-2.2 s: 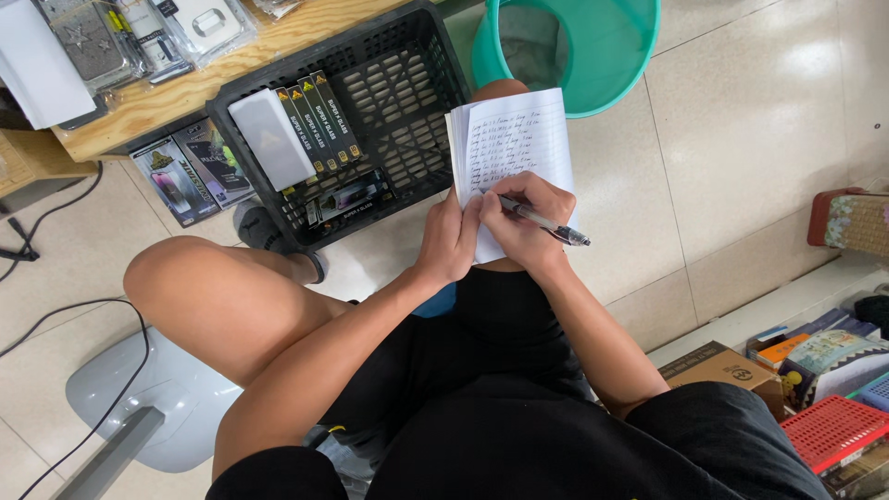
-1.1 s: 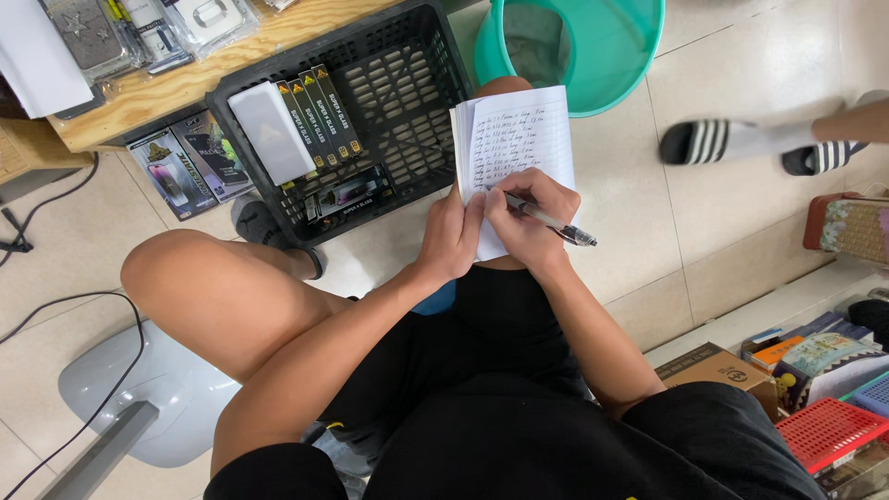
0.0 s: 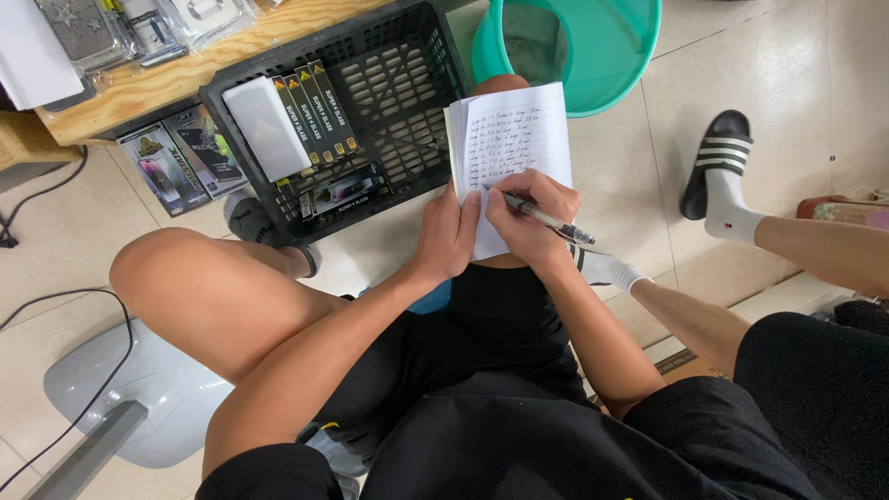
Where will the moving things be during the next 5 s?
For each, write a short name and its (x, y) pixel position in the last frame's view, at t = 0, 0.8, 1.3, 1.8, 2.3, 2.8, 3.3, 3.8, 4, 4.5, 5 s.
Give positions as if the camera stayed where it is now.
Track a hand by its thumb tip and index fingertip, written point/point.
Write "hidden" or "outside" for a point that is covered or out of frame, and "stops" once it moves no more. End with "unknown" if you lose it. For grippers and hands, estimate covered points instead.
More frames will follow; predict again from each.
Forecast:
black and clear pen: (540, 215) (542, 215) (541, 213) (584, 204) (559, 196) (556, 203) (538, 214) (537, 214) (539, 214) (540, 215) (566, 208)
left hand: (477, 179)/(487, 195) (478, 179)/(488, 191) (478, 180)/(483, 192) (473, 187)/(457, 134) (479, 189)/(463, 210) (472, 182)/(473, 198) (490, 182)/(481, 205) (484, 181)/(483, 201) (482, 182)/(484, 200) (488, 184)/(488, 200) (485, 184)/(475, 208)
right hand: (496, 183)/(501, 189) (499, 180)/(505, 185) (499, 180)/(505, 187) (537, 175)/(540, 184) (510, 171)/(525, 169) (508, 180)/(518, 172) (489, 182)/(498, 186) (487, 181)/(496, 188) (492, 183)/(498, 188) (495, 182)/(501, 189) (521, 180)/(528, 185)

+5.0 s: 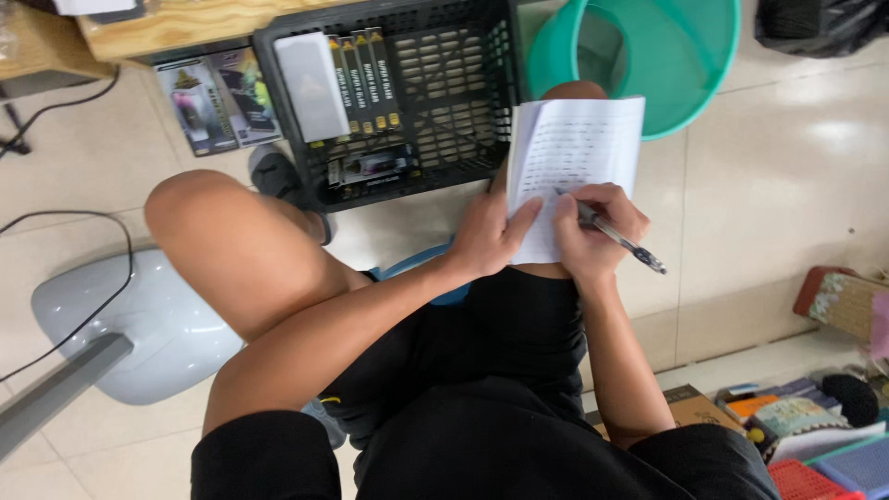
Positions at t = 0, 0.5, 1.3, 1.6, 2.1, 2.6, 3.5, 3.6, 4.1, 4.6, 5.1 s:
white lined notebook: (574, 172) (555, 169) (562, 171) (559, 172) (566, 171) (568, 169) (567, 175) (567, 174) (565, 181) (566, 137) (592, 138)
black and clear pen: (611, 232) (616, 224) (611, 228) (599, 231) (591, 235) (588, 234) (611, 241) (627, 234) (661, 175) (636, 34) (613, 48)
left hand: (539, 193)/(521, 214) (539, 201)/(528, 193) (538, 202)/(532, 187) (535, 197)/(525, 188) (556, 197)/(539, 206) (549, 197)/(540, 201) (554, 196)/(542, 200) (554, 200)/(544, 201) (547, 187)/(533, 189) (514, 148)/(508, 135) (532, 204)/(525, 177)
right hand: (570, 195)/(577, 201) (574, 189)/(581, 189) (572, 189)/(581, 189) (559, 191)/(566, 197) (553, 193)/(558, 201) (550, 194)/(554, 203) (574, 197)/(578, 206) (584, 194)/(588, 203) (663, 142)/(653, 103) outside (584, 6)/(594, 4)

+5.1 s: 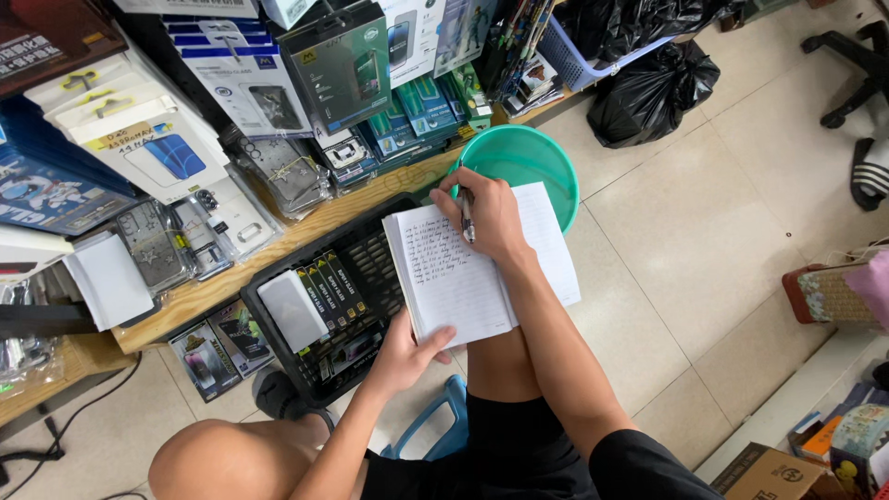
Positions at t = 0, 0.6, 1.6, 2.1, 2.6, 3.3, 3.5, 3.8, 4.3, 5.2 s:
white lined notebook: (481, 267) (486, 298) (482, 290) (470, 285) stops
black and clear pen: (465, 211) (487, 243) (510, 301) (500, 313) (514, 317) stops
left hand: (459, 328)/(450, 309) (471, 346)/(472, 326) (472, 318)/(473, 306) (466, 311)/(466, 312) (470, 310)/(470, 311) (462, 306)/(465, 307) (461, 306)/(464, 306) (460, 305)/(463, 306) stops
right hand: (436, 198)/(441, 195) (460, 233)/(465, 232) (486, 286)/(472, 295) (465, 301)/(468, 297) (475, 299)/(477, 298) (470, 304)/(474, 306) (470, 304)/(474, 306) (469, 304)/(473, 306) (473, 301)/(477, 303) (476, 300)/(478, 304)

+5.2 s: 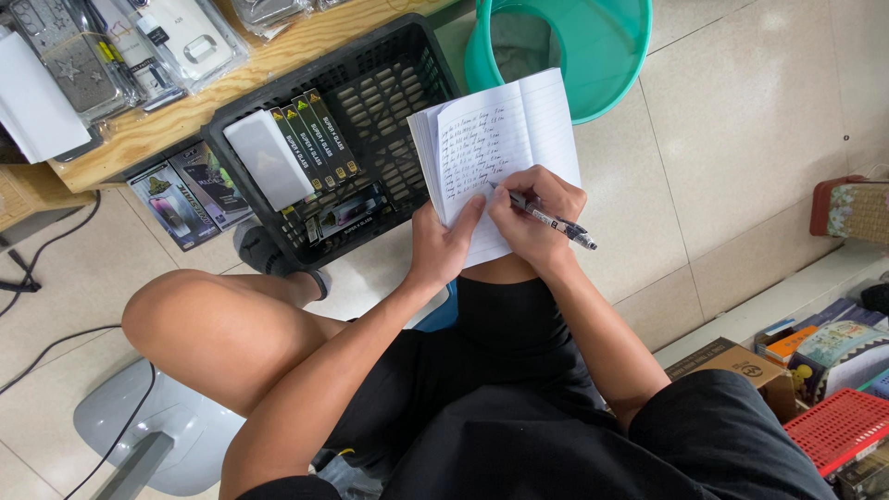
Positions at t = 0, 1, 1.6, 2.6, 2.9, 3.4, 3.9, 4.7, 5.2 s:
white lined notebook: (497, 161) (496, 163) (496, 164) (495, 163) (494, 163) (494, 164) (495, 163) (499, 177) (514, 118)
black and clear pen: (543, 215) (553, 213) (548, 214) (553, 213) (552, 213) (551, 213) (556, 215) (609, 210) (582, 235)
left hand: (487, 189)/(484, 198) (488, 188)/(483, 205) (487, 187)/(484, 202) (490, 187)/(484, 201) (490, 188)/(483, 202) (490, 187)/(484, 201) (490, 186)/(484, 201) (490, 192)/(480, 209) (455, 169)/(453, 180)
right hand: (502, 183)/(504, 188) (511, 181)/(516, 186) (506, 182)/(511, 187) (512, 180)/(517, 185) (512, 181)/(518, 186) (513, 179)/(516, 186) (518, 180)/(521, 185) (593, 178)/(577, 167) (522, 211)/(556, 154)

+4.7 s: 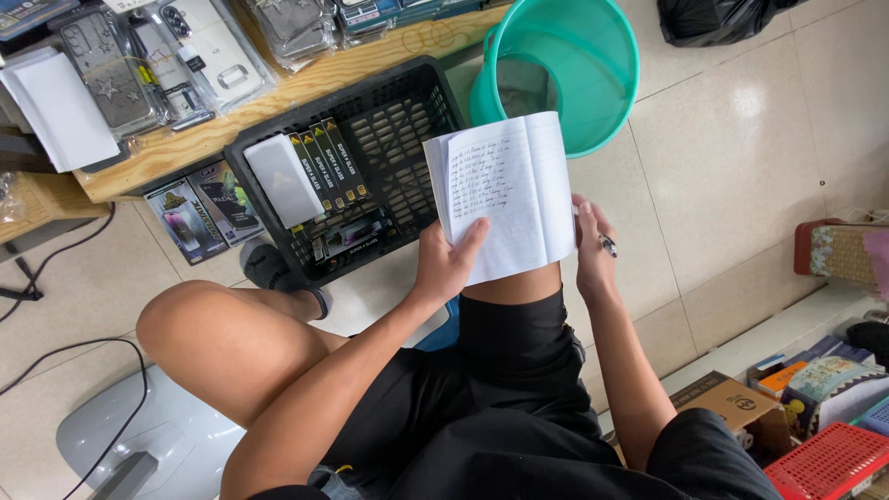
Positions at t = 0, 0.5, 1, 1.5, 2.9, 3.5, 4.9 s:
white lined notebook: (503, 199) (517, 149) (420, 34) outside outside stops
black and clear pen: (601, 237) (577, 257) (487, 85) (442, 21) (374, 139) (358, 122) outside
left hand: (494, 212)/(484, 229) (465, 188)/(463, 198) (370, 177)/(381, 176) (411, 182)/(422, 178) (336, 141)/(341, 138) (303, 134)/(317, 130) (383, 176)/(396, 174)
right hand: (586, 207)/(571, 198) (522, 233)/(553, 183) (444, 62)/(452, 70) outside/(424, 13) (400, 139)/(405, 126) (400, 106)/(394, 97) (450, 17)/(443, 26)

